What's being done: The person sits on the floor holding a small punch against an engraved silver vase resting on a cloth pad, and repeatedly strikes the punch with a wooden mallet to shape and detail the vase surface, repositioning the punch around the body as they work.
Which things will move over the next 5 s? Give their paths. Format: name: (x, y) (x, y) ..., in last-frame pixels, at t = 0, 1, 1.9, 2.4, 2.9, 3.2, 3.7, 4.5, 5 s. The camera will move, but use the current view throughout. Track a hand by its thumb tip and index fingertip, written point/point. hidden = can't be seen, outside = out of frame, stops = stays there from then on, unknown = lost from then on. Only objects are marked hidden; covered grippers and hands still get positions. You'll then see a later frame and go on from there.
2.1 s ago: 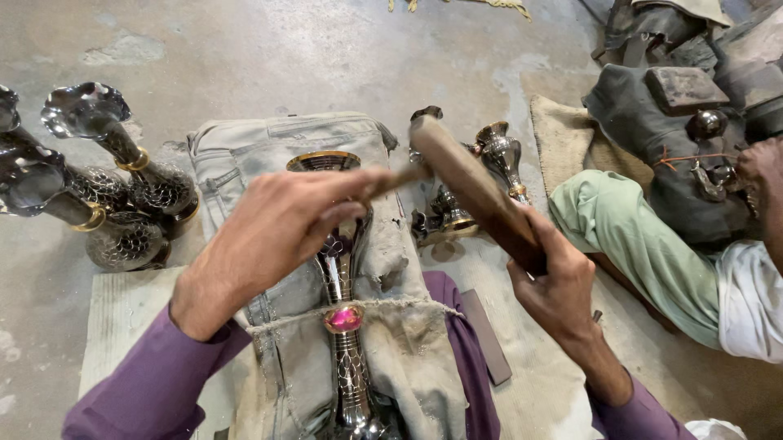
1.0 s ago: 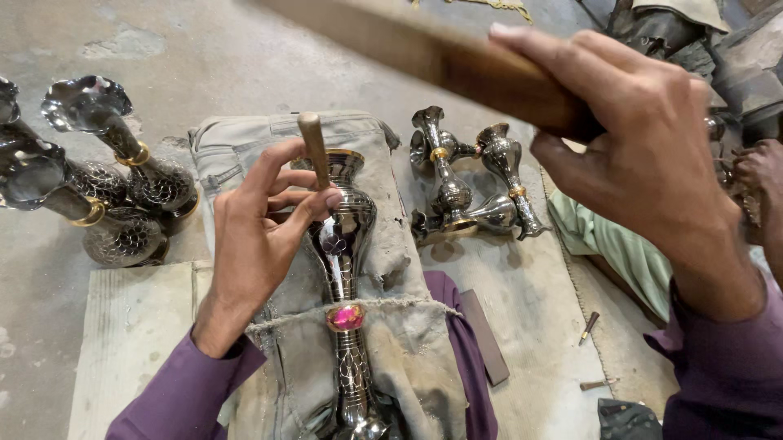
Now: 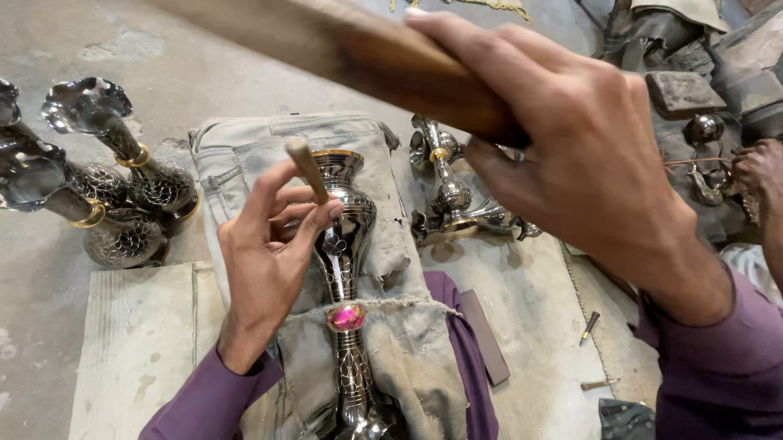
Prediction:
flat wooden mallet: (361, 59) (458, 184) (402, 359) (331, 404) (516, 292) (466, 227) (479, 172) (479, 121) (461, 102)
small metal punch: (313, 177) (378, 203) (281, 315) (292, 335) (327, 174) (380, 167) (385, 174) (383, 171) (359, 168)
left hand: (334, 203)/(308, 157) (357, 229)/(379, 182) (311, 342)/(289, 304) (324, 351)/(291, 311) (332, 204)/(325, 153) (359, 199)/(384, 153) (361, 206)/(388, 162) (367, 201)/(384, 155) (356, 201)/(362, 151)
right hand: (476, 124)/(425, 25) (525, 229)/(514, 169) (417, 419)/(417, 377) (395, 402)/(388, 378) (422, 334)/(441, 318) (452, 298)/(457, 269) (508, 242)/(524, 179) (504, 219)/(516, 135) (505, 210)/(499, 128)

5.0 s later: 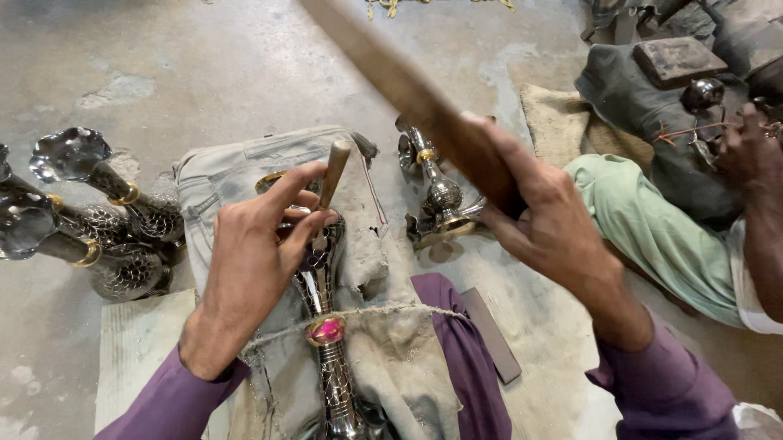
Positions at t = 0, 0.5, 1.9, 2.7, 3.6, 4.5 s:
flat wooden mallet: (422, 104) (398, 93) (407, 114) (441, 156) (462, 246) (499, 170)
small metal punch: (330, 181) (320, 191) (329, 196) (356, 203) (378, 216) (364, 197)
left hand: (332, 214)/(331, 164) (320, 220)/(311, 174) (323, 222)/(319, 178) (342, 232)/(355, 182) (347, 238)/(377, 207) (345, 228)/(369, 178)
right hand: (484, 206)/(461, 126) (490, 185)/(456, 96) (503, 198)/(489, 123) (496, 230)/(504, 158) (469, 303)/(480, 262) (493, 250)/(507, 193)

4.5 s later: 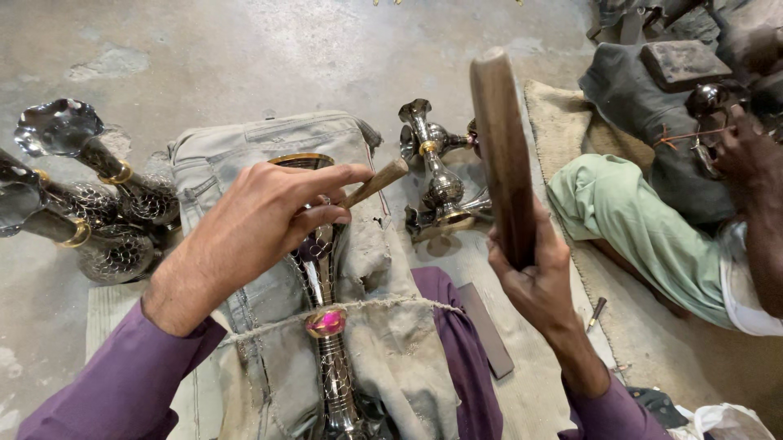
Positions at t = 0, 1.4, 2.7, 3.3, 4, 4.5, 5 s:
flat wooden mallet: (505, 165) (377, 139) (425, 162) (453, 245) (425, 224) (468, 180) (542, 130)
small metal punch: (369, 187) (313, 197) (361, 207) (387, 238) (367, 199) stops
left hand: (349, 218)/(375, 167) (316, 216)/(302, 172) (344, 236)/(364, 191) (340, 241)/(382, 226) (342, 227)/(371, 182) (337, 232)/(370, 188) (340, 229)/(365, 182)
right hand: (495, 246)/(513, 189) (489, 155)/(452, 96) (477, 221)/(487, 164) (464, 276)/(484, 240) (457, 278)/(459, 222) (492, 249)/(511, 194) (501, 239)/(538, 176)

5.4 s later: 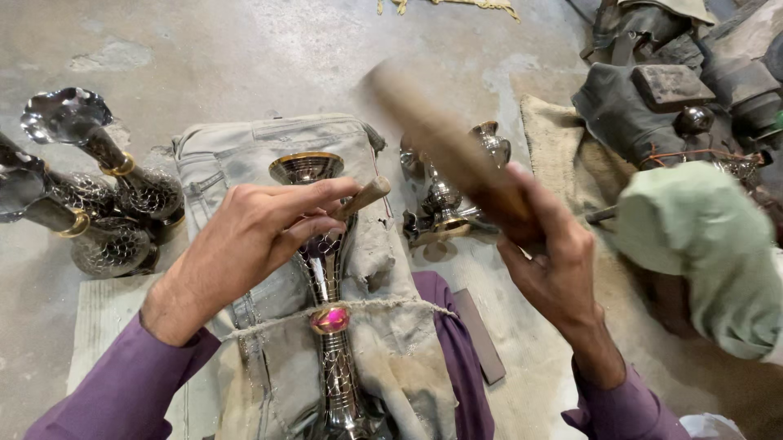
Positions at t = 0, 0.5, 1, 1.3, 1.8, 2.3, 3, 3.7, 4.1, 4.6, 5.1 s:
flat wooden mallet: (455, 159) (408, 145) (324, 140) (284, 172) (322, 165) (357, 162) (435, 234) (418, 218) (435, 192) (403, 178) (400, 188)
small metal punch: (360, 202) (324, 195) (291, 207) (285, 219) (283, 215) (318, 207) (373, 242) (344, 204) (350, 211) (345, 207) (328, 216)
left hand: (338, 231)/(361, 185) (318, 218)/(320, 169) (306, 226)/(282, 185) (305, 232)/(271, 201) (305, 231)/(273, 198) (315, 230)/(308, 185) (340, 247)/(378, 229) (325, 234)/(342, 184) (329, 237)/(346, 199) (330, 232)/(346, 181) (315, 231)/(328, 190)
right hand: (500, 233)/(520, 166) (506, 194)/(495, 133) (445, 145)/(401, 84) (439, 169)/(384, 116) (427, 154)/(371, 104) (460, 180)/(440, 121) (483, 256)/(496, 227) (469, 258)/(454, 204) (507, 223)/(510, 167) (496, 207)/(496, 146) (496, 204)/(487, 141)

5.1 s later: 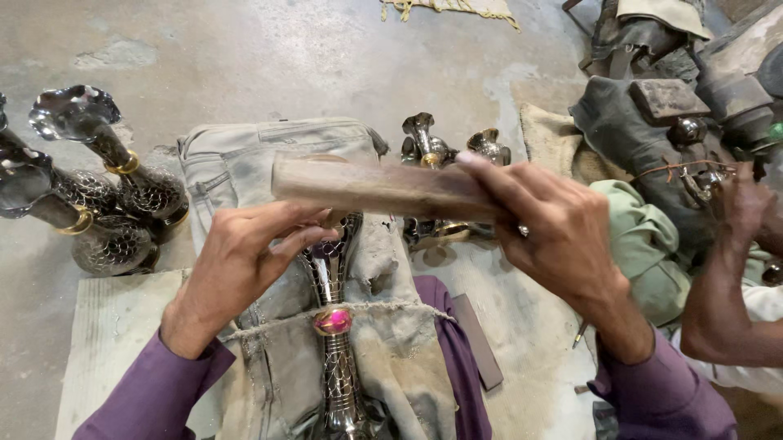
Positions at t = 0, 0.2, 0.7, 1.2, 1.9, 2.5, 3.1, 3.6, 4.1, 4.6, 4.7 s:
flat wooden mallet: (404, 192) (446, 111) (380, 116) (240, 150) (329, 171) (241, 148) (367, 192) (450, 196) (439, 266) (451, 197) (430, 191)
small metal punch: (333, 219) (335, 210) (297, 213) (270, 222) (260, 240) (282, 224) (334, 234) (349, 232) (371, 261) (281, 214) (291, 219)
left hand: (319, 233)/(333, 193) (312, 234)/(325, 189) (305, 232)/(289, 188) (300, 235)/(266, 211) (298, 242)/(257, 233) (304, 240)/(280, 207) (323, 251)/(330, 223) (329, 253)/(341, 221) (328, 257)/(376, 243) (295, 241)/(291, 198) (299, 241)/(294, 192)
right hand: (498, 210)/(491, 148) (500, 199)/(496, 131) (472, 160)/(439, 111) (381, 147)/(307, 88) (305, 177)/(254, 130) (407, 167)/(365, 116) (464, 204)/(456, 167) (486, 227)/(493, 190) (471, 247)/(486, 232) (473, 242)/(484, 202) (468, 241)/(472, 195)

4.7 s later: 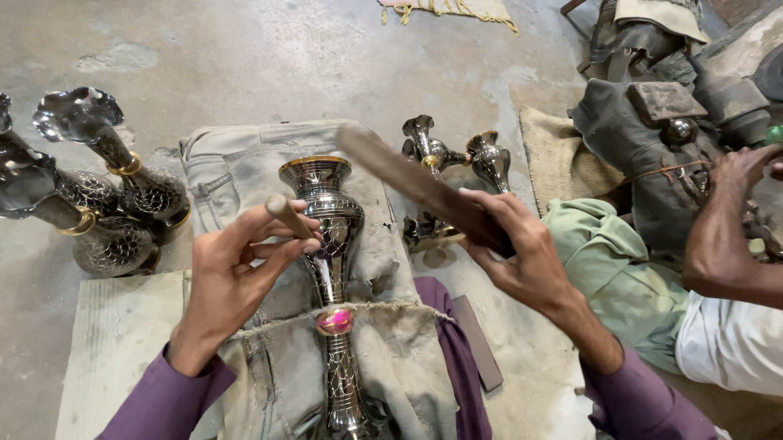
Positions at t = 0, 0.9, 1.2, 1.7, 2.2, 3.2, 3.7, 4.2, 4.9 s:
flat wooden mallet: (431, 193) (379, 176) (280, 166) (337, 185) (374, 181) (542, 311) (456, 219) (337, 146) (315, 173)
small metal punch: (292, 220) (292, 224) (285, 229) (276, 240) (277, 229) (383, 264) (336, 233) (290, 236) (315, 228)
left hand: (300, 242)/(295, 194) (302, 241)/(294, 203) (300, 247)/(288, 209) (294, 249)/(277, 228) (301, 236)/(285, 204) (346, 261)/(395, 249) (322, 255)/(336, 215) (305, 249)/(282, 213) (316, 248)/(308, 212)
right hand: (468, 243)/(472, 196) (437, 170)/(402, 130) (415, 165)/(352, 111) (393, 162)/(323, 129) (432, 173)/(379, 125) (468, 278)/(478, 267) (459, 271)/(473, 239) (461, 198)/(444, 136) (442, 181)/(412, 135)

